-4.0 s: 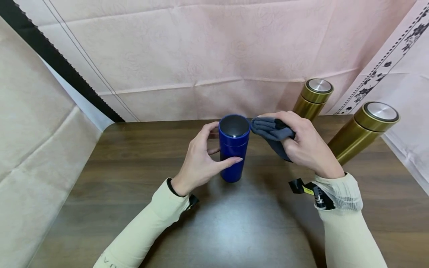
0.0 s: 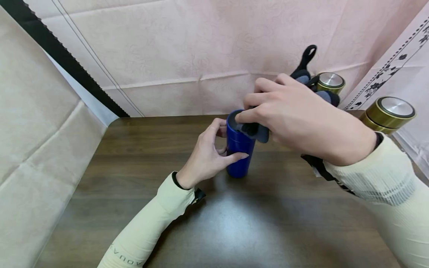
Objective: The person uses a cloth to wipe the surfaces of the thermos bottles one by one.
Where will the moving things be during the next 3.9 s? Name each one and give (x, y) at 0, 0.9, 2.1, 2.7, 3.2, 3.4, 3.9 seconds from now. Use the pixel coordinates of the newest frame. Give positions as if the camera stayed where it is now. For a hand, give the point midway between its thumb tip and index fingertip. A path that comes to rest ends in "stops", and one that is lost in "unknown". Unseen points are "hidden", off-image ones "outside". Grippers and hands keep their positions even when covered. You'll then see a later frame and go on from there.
folded dark grey cloth: (259, 132) (250, 116) (245, 127) (254, 117) (259, 136) (245, 137) (246, 119)
right hand: (250, 123) (248, 109) (242, 117) (254, 108) (253, 127) (241, 124) (246, 110)

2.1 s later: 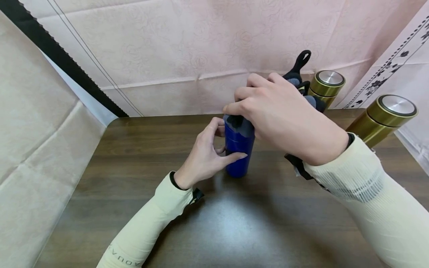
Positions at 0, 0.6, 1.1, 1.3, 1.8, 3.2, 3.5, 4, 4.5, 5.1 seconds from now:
folded dark grey cloth: (243, 127) (252, 117) (257, 136) (243, 137) (244, 119) (282, 143) (288, 151) (298, 165) (301, 181) (295, 185)
right hand: (240, 117) (252, 107) (251, 126) (238, 124) (244, 109) (276, 120) (282, 122) (298, 133) (297, 151) (290, 156)

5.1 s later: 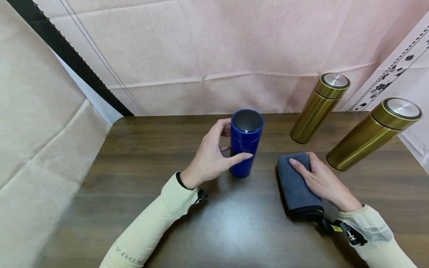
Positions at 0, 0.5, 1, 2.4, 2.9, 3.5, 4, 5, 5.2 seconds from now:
blue thermos bottle: (244, 147) (244, 146) (238, 138) (227, 126) (229, 127) (227, 126) (232, 131) stops
folded dark grey cloth: (299, 186) (295, 185) (286, 191) (277, 190) (274, 196) (280, 193) (279, 193) (286, 191) (287, 192)
left hand: (243, 139) (245, 149) (240, 140) (227, 126) (228, 127) (227, 126) (233, 130) (227, 127) (228, 127)
right hand: (294, 157) (287, 160) (279, 165) (271, 162) (264, 168) (270, 164) (268, 166) (274, 162) (273, 164)

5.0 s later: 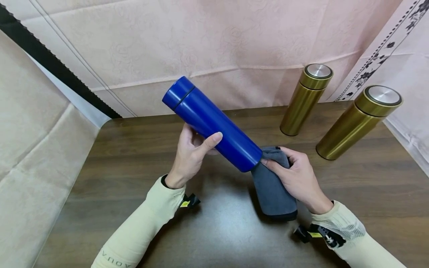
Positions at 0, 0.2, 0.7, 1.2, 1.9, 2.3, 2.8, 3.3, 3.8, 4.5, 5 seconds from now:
folded dark grey cloth: (274, 185) (275, 186) (273, 192) (277, 185) (270, 193) (274, 190) (275, 186) (271, 195) (273, 194) (274, 187) (271, 194)
right hand: (261, 157) (261, 159) (255, 166) (264, 157) (254, 167) (259, 163) (263, 159) (254, 169) (257, 168) (260, 160) (253, 169)

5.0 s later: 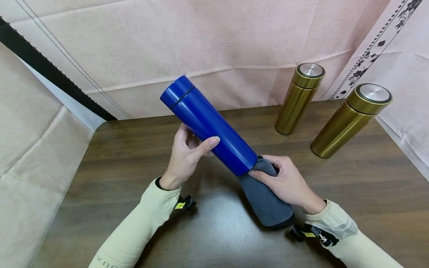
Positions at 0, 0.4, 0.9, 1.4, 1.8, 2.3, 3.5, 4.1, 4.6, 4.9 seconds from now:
folded dark grey cloth: (265, 194) (269, 193) (272, 187) (266, 193) (265, 197) (274, 184) (266, 195) (271, 182) (279, 172) (278, 170)
left hand: (209, 125) (207, 124) (206, 125) (210, 127) (209, 125) (205, 124) (208, 126) (205, 122) (214, 129) (219, 134)
right hand: (248, 169) (250, 169) (255, 161) (251, 166) (246, 171) (259, 158) (247, 170) (258, 158) (270, 144) (270, 145)

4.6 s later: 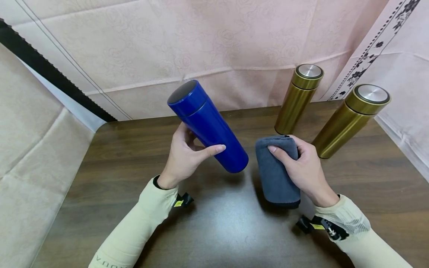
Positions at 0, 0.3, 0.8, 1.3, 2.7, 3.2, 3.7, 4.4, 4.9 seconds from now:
blue thermos bottle: (211, 129) (217, 133) (224, 140) (228, 144) (233, 145) (252, 131) (279, 123) (305, 123) (306, 123)
folded dark grey cloth: (278, 172) (277, 171) (279, 171) (282, 171) (281, 186) (282, 200) (282, 205) (291, 206) (290, 203)
left hand: (213, 129) (219, 134) (225, 140) (230, 145) (234, 144) (253, 132) (279, 124) (302, 125) (301, 126)
right hand: (270, 145) (270, 145) (268, 147) (270, 147) (266, 164) (266, 182) (266, 188) (277, 182) (278, 174)

